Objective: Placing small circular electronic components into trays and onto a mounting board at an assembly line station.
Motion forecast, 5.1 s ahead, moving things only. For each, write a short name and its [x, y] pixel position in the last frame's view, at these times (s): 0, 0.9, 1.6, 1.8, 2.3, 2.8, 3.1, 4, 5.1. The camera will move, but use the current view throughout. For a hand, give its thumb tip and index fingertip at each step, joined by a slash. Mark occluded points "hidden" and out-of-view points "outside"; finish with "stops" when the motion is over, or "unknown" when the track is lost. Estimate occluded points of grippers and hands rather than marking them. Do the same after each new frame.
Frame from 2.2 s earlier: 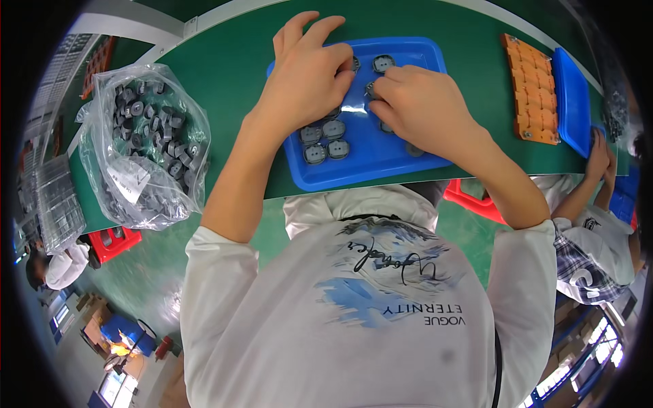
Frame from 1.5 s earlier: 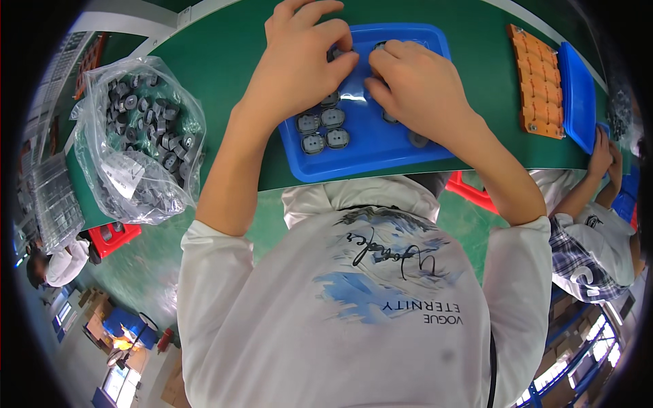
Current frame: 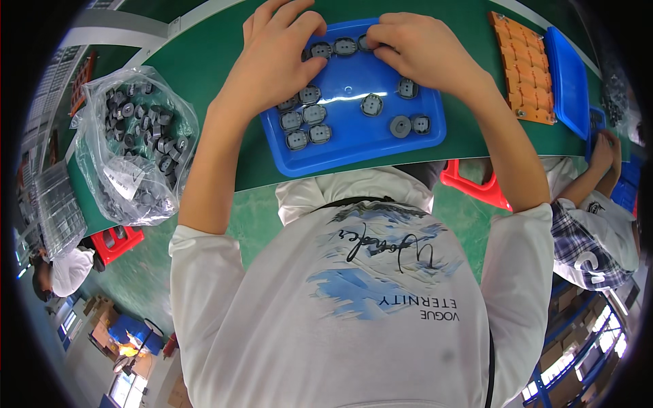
round grey component: hidden [452, 41] [449, 34] [425, 38] [396, 42] [377, 44] stops
round grey component: [371, 105] [371, 105] [371, 105] [371, 105] [371, 105] [377, 109] [356, 85] [334, 71] hidden
round grey component: [407, 89] [407, 89] [407, 89] [407, 89] [407, 89] [407, 89] [407, 80] [420, 75] [360, 70]
round grey component: hidden [413, 75] [413, 75] [413, 75] [413, 75] [413, 75] [419, 66] [440, 87] [395, 77]
left hand: [318, 61]/[320, 27] [276, 82]/[252, 55] [281, 75]/[257, 49] [281, 77]/[259, 51] [279, 76]/[259, 51] [377, 115]/[372, 95] [350, 90]/[352, 83] [329, 80]/[329, 71] [353, 76]/[353, 61]
right hand: [379, 49]/[375, 42] [450, 45]/[447, 19] [451, 43]/[451, 36] [437, 50]/[437, 41] [410, 55]/[410, 45] [422, 70]/[431, 55] [430, 77]/[429, 63] [413, 80]/[417, 66] [378, 84]/[363, 63]

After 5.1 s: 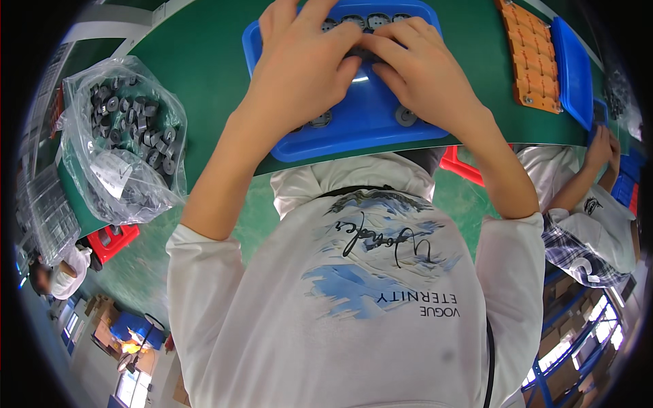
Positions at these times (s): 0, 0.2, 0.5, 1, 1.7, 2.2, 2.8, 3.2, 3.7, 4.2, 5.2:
round grey component: [359, 50] [373, 52] [368, 50] [357, 49] [356, 43] stops
round grey component: [397, 58] [388, 56] [389, 57] [391, 57] [382, 43] stops
round grey component: [405, 115] [405, 115] [405, 115] [405, 115] [405, 115] [405, 115] [405, 112] [400, 110] [393, 106] [386, 102] [376, 94]
round grey component: [426, 114] [426, 114] [426, 114] [426, 114] [426, 114] [426, 114] [426, 114] [413, 93] [411, 82] [413, 68] [409, 44]
left hand: [351, 56]/[352, 40] [370, 53]/[371, 40] [364, 58]/[362, 46] [355, 57]/[353, 46] [326, 62]/[330, 30] [325, 61]/[321, 31] [399, 112]/[391, 95] [391, 104]/[384, 87] [377, 103]/[392, 90] [369, 106]/[373, 90] [358, 107]/[361, 98]
right hand: [379, 65]/[363, 42] [389, 69]/[383, 49] [400, 76]/[389, 55] [401, 65]/[398, 50] [393, 49]/[390, 44] [403, 60]/[398, 47] [438, 110]/[435, 89] [422, 98]/[420, 78] [416, 93]/[418, 71] [421, 84]/[426, 72] [408, 51]/[410, 41]

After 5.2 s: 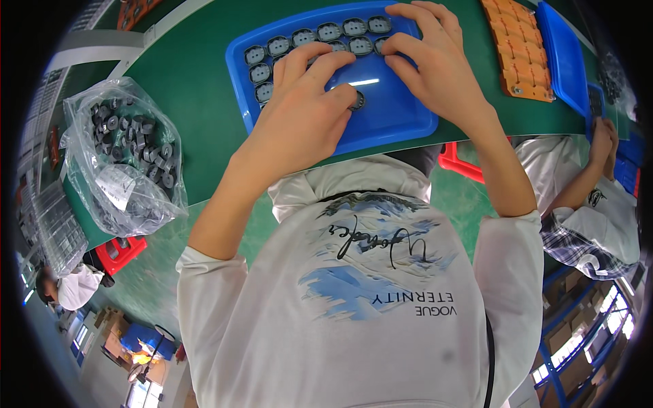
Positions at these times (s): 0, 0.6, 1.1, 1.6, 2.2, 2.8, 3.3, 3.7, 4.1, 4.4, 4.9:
round grey component: [355, 99] [327, 84] [317, 74] [311, 78] stops
handful of round grey components: hidden hidden hidden hidden hidden [108, 156] [243, 113] [296, 113] [415, 79] [489, 60] [488, 55]
left hand: [341, 113]/[343, 104] [318, 98]/[318, 94] [304, 86]/[307, 80] [161, 150]/[130, 140] [174, 111]/[141, 99] [90, 148]/[85, 138] [252, 118]/[233, 81] [322, 113]/[272, 64] [123, 131]/[124, 128] [161, 132]/[144, 123] [134, 144]/[123, 133]
right hand: [385, 53]/[384, 43] [394, 53]/[393, 40] [420, 53]/[418, 39] [444, 30]/[441, 16] [456, 39]/[452, 31] [496, 28]/[490, 14] [260, 72]/[220, 101] [349, 54]/[279, 58] [453, 55]/[395, 32] [471, 54]/[473, 38] [483, 24]/[475, 12]

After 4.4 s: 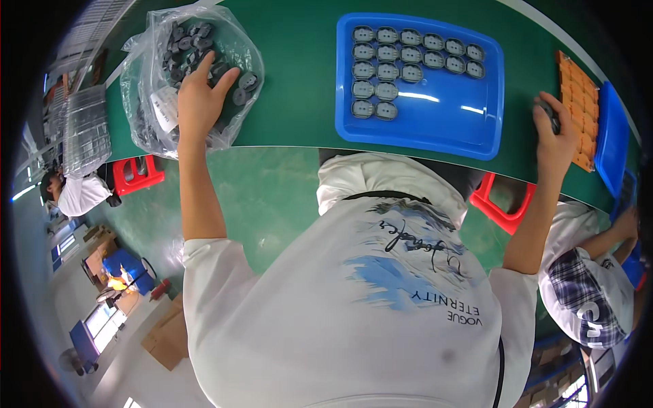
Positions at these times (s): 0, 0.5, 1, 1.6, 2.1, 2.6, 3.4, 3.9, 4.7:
handful of round grey components: [550, 115] [551, 111] [546, 96] [398, 80] [537, 112] [528, 131] [555, 143] [532, 149] [433, 127]
round grey component: hidden [202, 61] [293, 75] [294, 64] [295, 74] [389, 91] [409, 91] stops
round grey component: hidden hidden hidden hidden hidden hidden [527, 122] [516, 118] [408, 111]
left hand: [233, 71]/[218, 57] [205, 70]/[197, 56] [290, 83]/[287, 59] [305, 72]/[301, 54] [282, 78]/[288, 53] [363, 98]/[373, 85] [395, 98]/[401, 92] [378, 91]/[381, 80] [377, 107]/[378, 93]
right hand: [537, 105]/[542, 91] [554, 83]/[551, 70] [528, 90]/[533, 72] [374, 39]/[359, 43] [520, 96]/[531, 106] [519, 132]/[525, 110] [539, 126]/[543, 123] [515, 133]/[523, 124] [421, 125]/[418, 115]

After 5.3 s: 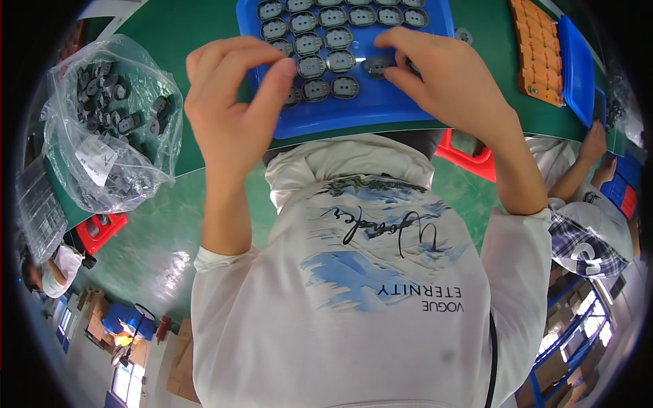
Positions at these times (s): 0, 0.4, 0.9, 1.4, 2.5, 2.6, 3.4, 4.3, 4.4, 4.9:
round grey component: [377, 66] [369, 70] [393, 67] [379, 63] [368, 36] stops
round grey component: hidden hidden hidden hidden [479, 35] [499, 43] [487, 56] [395, 40] stops
left hand: [287, 65]/[278, 58] [246, 84]/[239, 81] [346, 89]/[345, 69] [333, 66]/[336, 57] [349, 69]/[347, 33] [354, 64]/[353, 27] [361, 53]/[364, 23] [360, 45]/[360, 29] [356, 48]/[356, 30] [343, 89]/[352, 66]
right hand: [394, 69]/[386, 51] [390, 73]/[381, 54] [396, 77]/[401, 55] [392, 72]/[389, 48] [464, 35]/[457, 17] [480, 37]/[475, 20] [491, 58]/[492, 41] [409, 51]/[405, 44] [408, 49]/[404, 43] [460, 36]/[451, 17]

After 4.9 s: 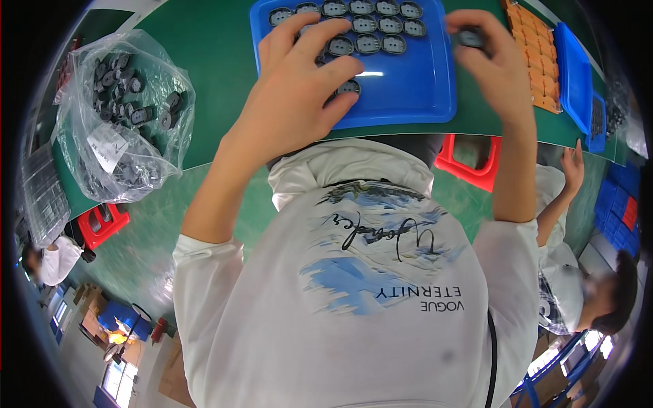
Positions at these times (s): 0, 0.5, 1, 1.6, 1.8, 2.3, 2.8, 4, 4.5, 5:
round grey component: [470, 39] [478, 70] [480, 83] [432, 53] [423, 52] [419, 49] stops
round grey component: hidden hidden hidden hidden hidden hidden hidden [474, 67] [424, 108] [380, 96]
left hand: [347, 93]/[356, 72] [345, 62]/[348, 49] [344, 57]/[347, 36] [357, 88]/[365, 68] [375, 83]/[379, 67] [355, 93]/[365, 72] [373, 88]/[370, 67] [358, 52]/[376, 7] [398, 112]/[415, 68] [377, 101]/[365, 99]
right hand: [458, 46]/[450, 28] [478, 74]/[480, 63] [479, 93]/[482, 82] [439, 71]/[443, 61] [431, 64]/[433, 56] [430, 63]/[428, 56] [446, 55]/[446, 43] [474, 79]/[477, 58] [451, 90]/[434, 85] [398, 124]/[407, 108]

